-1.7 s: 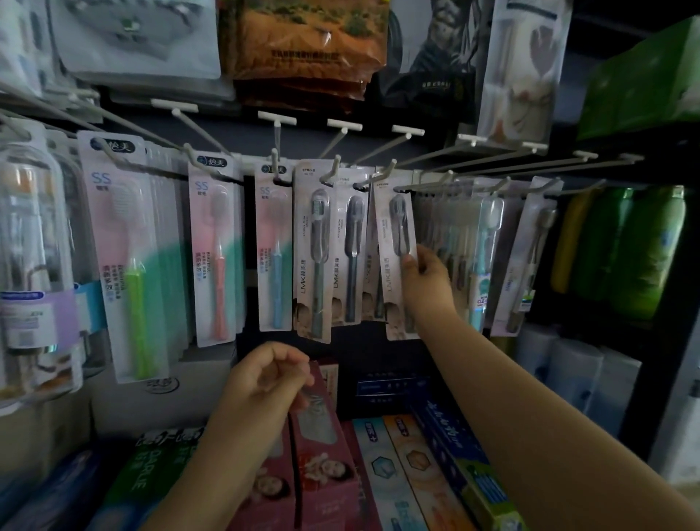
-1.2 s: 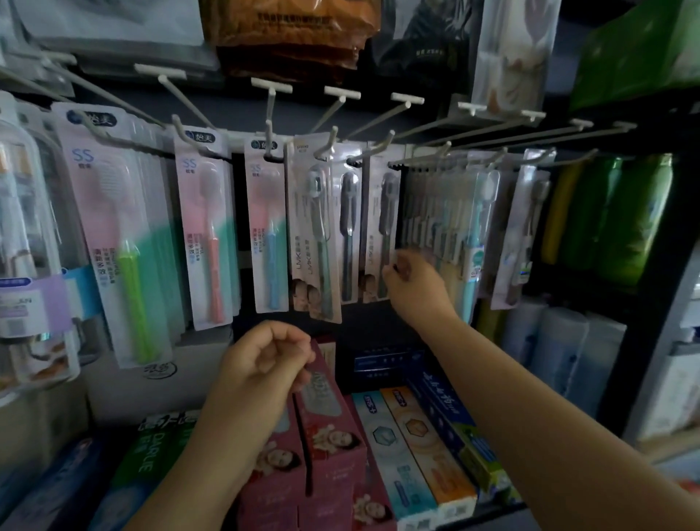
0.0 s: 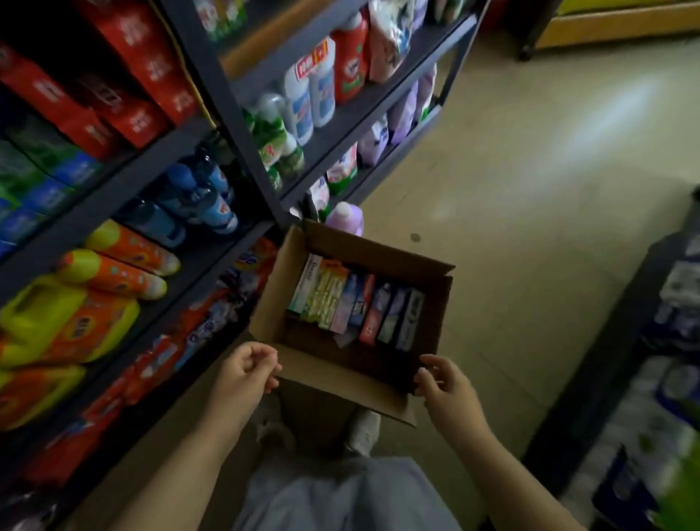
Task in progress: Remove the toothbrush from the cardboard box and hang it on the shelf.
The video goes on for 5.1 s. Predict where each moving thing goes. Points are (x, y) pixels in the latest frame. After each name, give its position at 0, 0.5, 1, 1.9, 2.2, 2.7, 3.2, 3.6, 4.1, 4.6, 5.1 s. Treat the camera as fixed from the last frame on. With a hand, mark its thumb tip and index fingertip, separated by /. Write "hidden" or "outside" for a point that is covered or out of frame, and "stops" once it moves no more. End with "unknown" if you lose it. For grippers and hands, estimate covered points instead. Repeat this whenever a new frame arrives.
green toothbrush in yellow pack: (331, 298) (331, 298) (331, 298) (317, 300) (305, 296) (302, 300) (304, 299) (314, 316) (296, 290) (289, 286) (289, 285)
green toothbrush in yellow pack: (319, 293) (319, 293) (319, 293) (319, 293) (319, 293) (319, 293) (328, 304) (321, 314) (298, 290) (289, 286) (288, 287)
green toothbrush in yellow pack: hidden hidden hidden hidden (323, 296) (324, 299) (339, 307) (328, 320) (309, 292) (302, 288) (302, 287)
left hand: (271, 355)/(278, 356) (296, 324)/(300, 325) (316, 285)/(317, 284) (322, 298)/(324, 296) (307, 293)/(311, 293) (305, 293)/(308, 292) (307, 293)/(310, 290) (331, 321)/(327, 307) (312, 295)/(302, 276) (303, 295)/(296, 278) (302, 295)/(298, 278)
right hand: (420, 367)/(418, 357) (356, 343)/(360, 339) (336, 286)/(337, 279) (327, 269)/(326, 265) (327, 272)/(336, 268) (326, 272)/(327, 271) (339, 277)/(335, 275) (336, 290)/(334, 286) (339, 284)/(338, 280) (321, 277)/(328, 265) (318, 289)/(333, 267)

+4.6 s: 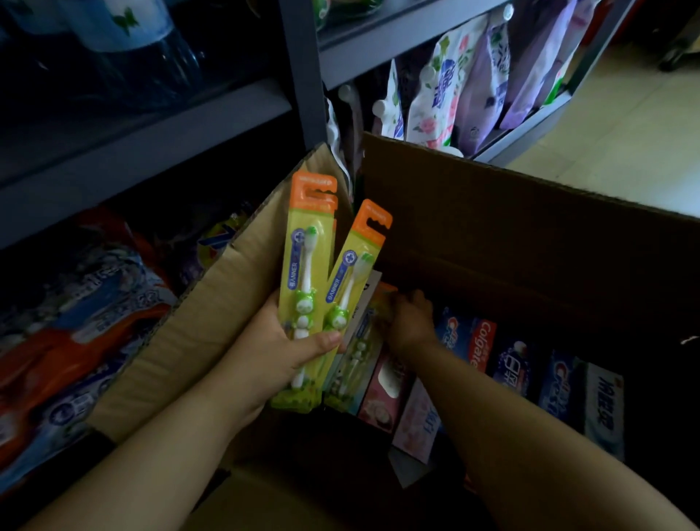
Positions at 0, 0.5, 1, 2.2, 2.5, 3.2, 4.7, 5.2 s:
green toothbrush in yellow pack: (359, 353) (357, 362) (418, 334) hidden hidden hidden hidden hidden
left hand: (338, 335)/(328, 288) (338, 335)/(333, 291) (348, 335)/(344, 296) unknown
right hand: (377, 315)/(391, 296) (367, 340)/(401, 300) (418, 307)/(437, 275) unknown

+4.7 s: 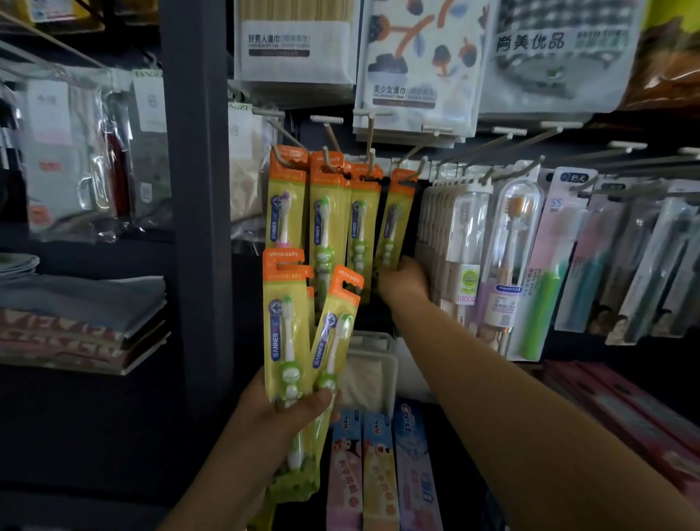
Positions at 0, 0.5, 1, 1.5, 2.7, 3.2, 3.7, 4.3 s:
green toothbrush in yellow pack: (289, 367) (302, 369) (286, 365) (285, 351) (382, 345) (395, 255) (396, 242) (391, 237)
green toothbrush in yellow pack: (291, 383) (307, 384) (291, 387) (289, 374) (308, 366) (294, 357) (286, 349) (300, 353)
green toothbrush in yellow pack: (327, 370) (352, 369) (395, 261) (398, 244) (390, 229) hidden hidden hidden
left hand: (332, 393)/(326, 356) (353, 384)/(350, 350) (324, 387)/(323, 370) (323, 380)/(323, 368) (343, 381)/(347, 369) (329, 378)/(326, 367) (320, 369)/(317, 354) (330, 372)/(325, 363)
right hand: (381, 262)/(380, 264) (351, 367)/(353, 369) (399, 250)/(404, 247) (402, 242)/(400, 242) (386, 320)/(383, 342) (402, 237)/(395, 242) (402, 241)/(409, 235) (381, 239)/(386, 243)

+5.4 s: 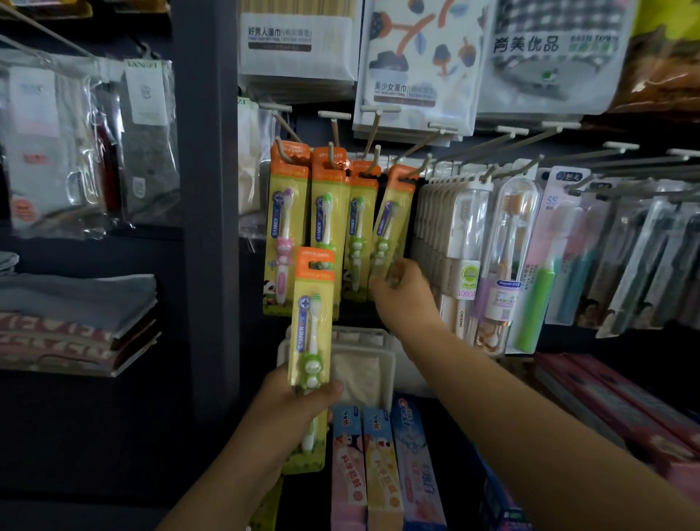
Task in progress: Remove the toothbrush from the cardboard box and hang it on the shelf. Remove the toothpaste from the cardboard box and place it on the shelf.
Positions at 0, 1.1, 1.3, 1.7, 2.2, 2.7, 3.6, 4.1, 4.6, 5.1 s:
green toothbrush in yellow pack: (310, 359) (395, 243) (399, 241) (394, 234) hidden hidden hidden hidden hidden hidden
left hand: (339, 379)/(336, 376) (309, 377)/(313, 373) (309, 380)/(314, 378) (314, 385)/(321, 389) outside outside outside outside outside outside
right hand: (371, 272)/(388, 262) (402, 230)/(392, 235) (405, 233)/(400, 240) (383, 305)/(376, 315) outside unknown

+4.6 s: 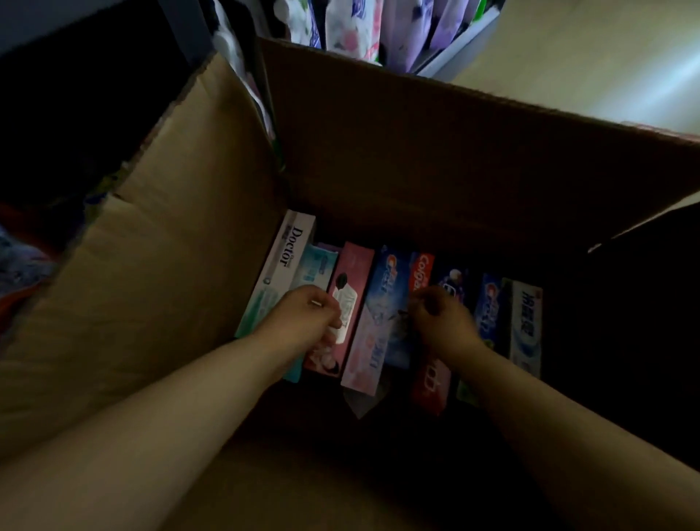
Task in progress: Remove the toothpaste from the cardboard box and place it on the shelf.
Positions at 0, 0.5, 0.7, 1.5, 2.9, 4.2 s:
white and green Doctor toothpaste box: (277, 276) (277, 276) (277, 276) (288, 299) (397, 323) (369, 326)
white and green Doctor toothpaste box: hidden hidden hidden (279, 276) (279, 276) (268, 314)
left hand: (331, 312)/(342, 309) (290, 319)/(295, 320) (293, 316)/(290, 300) (255, 333)/(250, 317) (313, 336)/(315, 333) (253, 324)/(264, 320)
right hand: (414, 296)/(412, 290) (330, 347)/(331, 300) (316, 295)/(325, 274) (288, 300)/(286, 302) (406, 296)/(405, 287) (272, 271)/(293, 241)

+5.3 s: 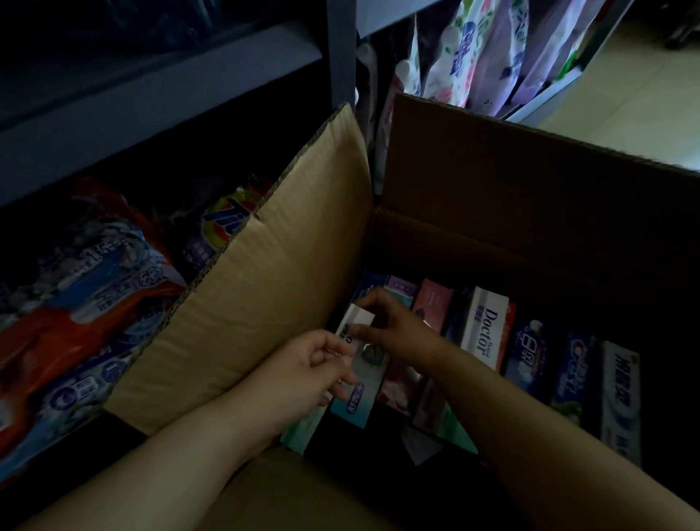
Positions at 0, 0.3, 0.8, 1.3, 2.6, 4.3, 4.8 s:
white and green Doctor toothpaste box: (327, 379) (358, 368) (502, 399) (406, 355) hidden hidden hidden
left hand: (349, 354)/(361, 349) (355, 347)/(357, 352) (495, 412)/(448, 362) (410, 367)/(407, 352) unknown
right hand: (350, 328)/(356, 311) (382, 283)/(383, 273) (507, 282)/(529, 292) (444, 361)/(485, 351) unknown

